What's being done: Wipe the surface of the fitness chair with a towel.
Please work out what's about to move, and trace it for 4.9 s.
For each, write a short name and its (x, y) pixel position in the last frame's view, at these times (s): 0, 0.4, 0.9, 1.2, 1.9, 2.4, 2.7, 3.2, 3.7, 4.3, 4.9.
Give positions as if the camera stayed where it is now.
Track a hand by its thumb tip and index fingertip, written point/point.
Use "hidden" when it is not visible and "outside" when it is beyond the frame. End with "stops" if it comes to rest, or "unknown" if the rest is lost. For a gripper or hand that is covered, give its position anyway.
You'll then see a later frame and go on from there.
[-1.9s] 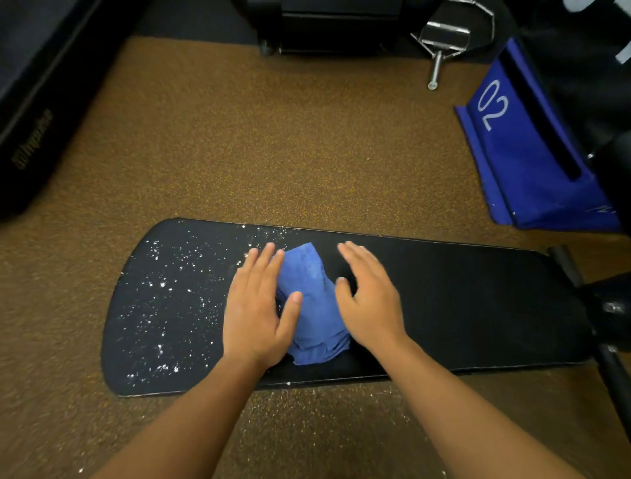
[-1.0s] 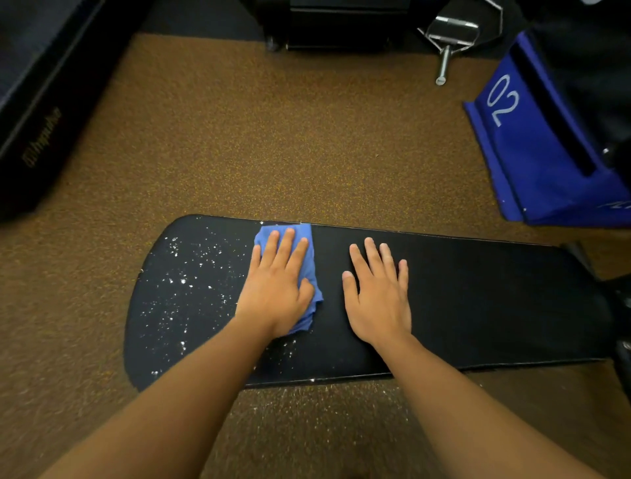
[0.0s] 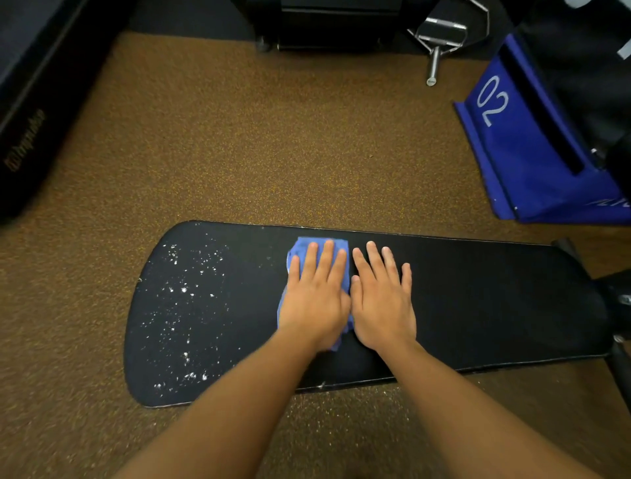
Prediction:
blue towel: (315, 291) (295, 295) (268, 322) (310, 331) (288, 343) (259, 309) (289, 304) (267, 329) (239, 324) (220, 312) (214, 317)
left hand: (340, 291)/(335, 252) (319, 298)/(313, 256) (293, 321)/(286, 278) (330, 333)/(325, 296) (309, 345)/(296, 306) (277, 305)/(271, 269) (318, 301)/(313, 262) (293, 336)/(287, 297) (264, 324)/(259, 285) (245, 308)/(233, 272) (241, 313)/(231, 277)
right hand: (358, 277)/(359, 248) (354, 277)/(358, 249) (347, 278)/(350, 250) (351, 279)/(352, 252) (356, 279)/(353, 252) (356, 279)/(354, 253) (355, 280)/(353, 253) (358, 278)/(357, 252) (358, 279)/(357, 252) (340, 285)/(348, 252) (336, 285)/(345, 252)

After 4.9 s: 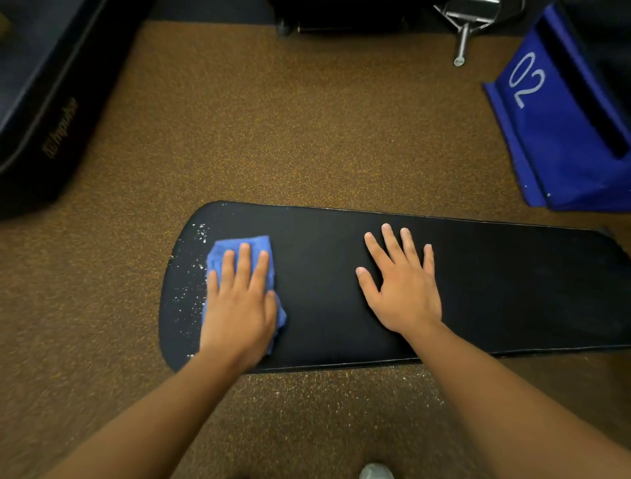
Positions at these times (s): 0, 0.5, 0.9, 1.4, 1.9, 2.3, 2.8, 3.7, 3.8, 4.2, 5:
blue towel: (244, 293) (230, 269) (274, 271) (238, 269) (241, 262) (230, 260) (227, 282) (209, 281) (220, 294) (195, 301) (235, 268)
left hand: (269, 290)/(259, 256) (252, 266)/(245, 232) (295, 266)/(293, 232) (240, 259)/(223, 219) (174, 254)/(164, 219) (177, 246)/(171, 209) (153, 248)/(150, 215) (165, 235)/(189, 232) (171, 239)/(190, 231) (177, 249)/(194, 235) (176, 236)/(196, 237)
right hand: (363, 266)/(371, 233) (363, 266)/(372, 233) (362, 267)/(370, 233) (290, 263)/(308, 222) (204, 257)/(226, 217) (198, 259)/(213, 222) (198, 289)/(211, 252) (182, 290)/(188, 253) (196, 302)/(201, 265) (169, 318)/(175, 278) (210, 268)/(222, 233)

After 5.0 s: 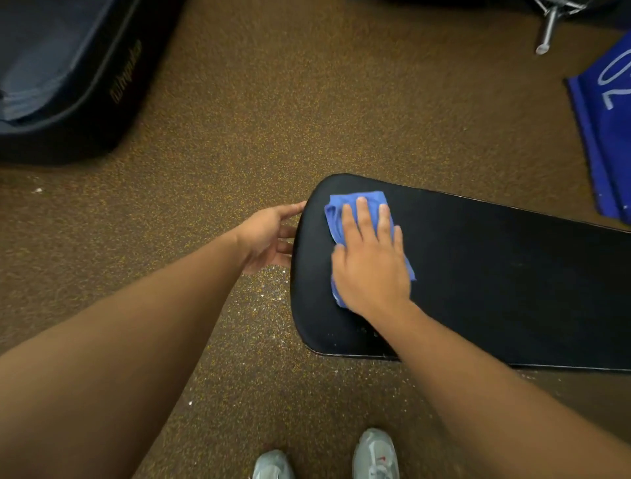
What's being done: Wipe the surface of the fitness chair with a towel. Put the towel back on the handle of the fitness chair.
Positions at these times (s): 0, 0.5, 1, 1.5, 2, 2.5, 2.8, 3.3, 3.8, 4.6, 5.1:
blue towel: (368, 248) (386, 262) (374, 279) (392, 244) (429, 255) (436, 275) (370, 255) (399, 294) (397, 315) hidden hidden
left hand: (300, 205)/(316, 209) (302, 217)/(319, 208) (301, 213)/(320, 207) (301, 212)/(318, 206) (300, 211)/(314, 204) (299, 211)/(315, 207) (302, 212)/(319, 210) (342, 242)/(330, 204) (409, 276)/(429, 247) unknown
right hand: (343, 245)/(352, 209) (359, 259)/(367, 224) (348, 272)/(358, 237) (368, 236)/(380, 199) (407, 248)/(417, 212) (416, 276)/(416, 238) (340, 263)/(354, 221) (349, 326)/(374, 255) (406, 294)/(422, 293) unknown

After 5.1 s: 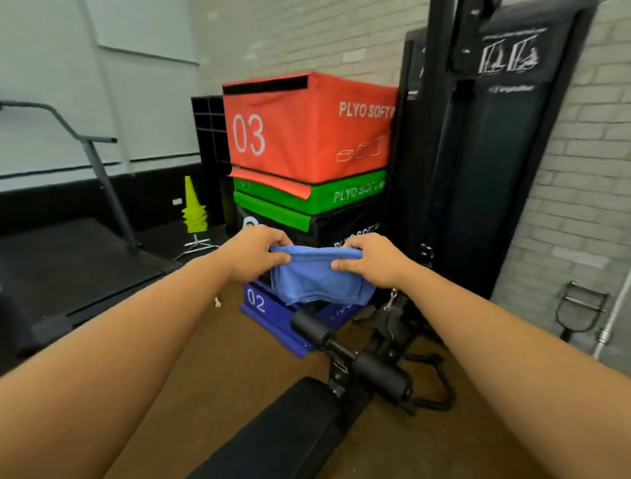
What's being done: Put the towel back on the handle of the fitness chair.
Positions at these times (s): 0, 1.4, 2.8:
blue towel: (319, 274) (535, 207) (386, 362)
left hand: (285, 259)/(291, 253) (488, 183)/(509, 179) (369, 358)/(376, 352)
right hand: (332, 266)/(351, 266) (554, 208)/(556, 206) (389, 366)/(390, 368)

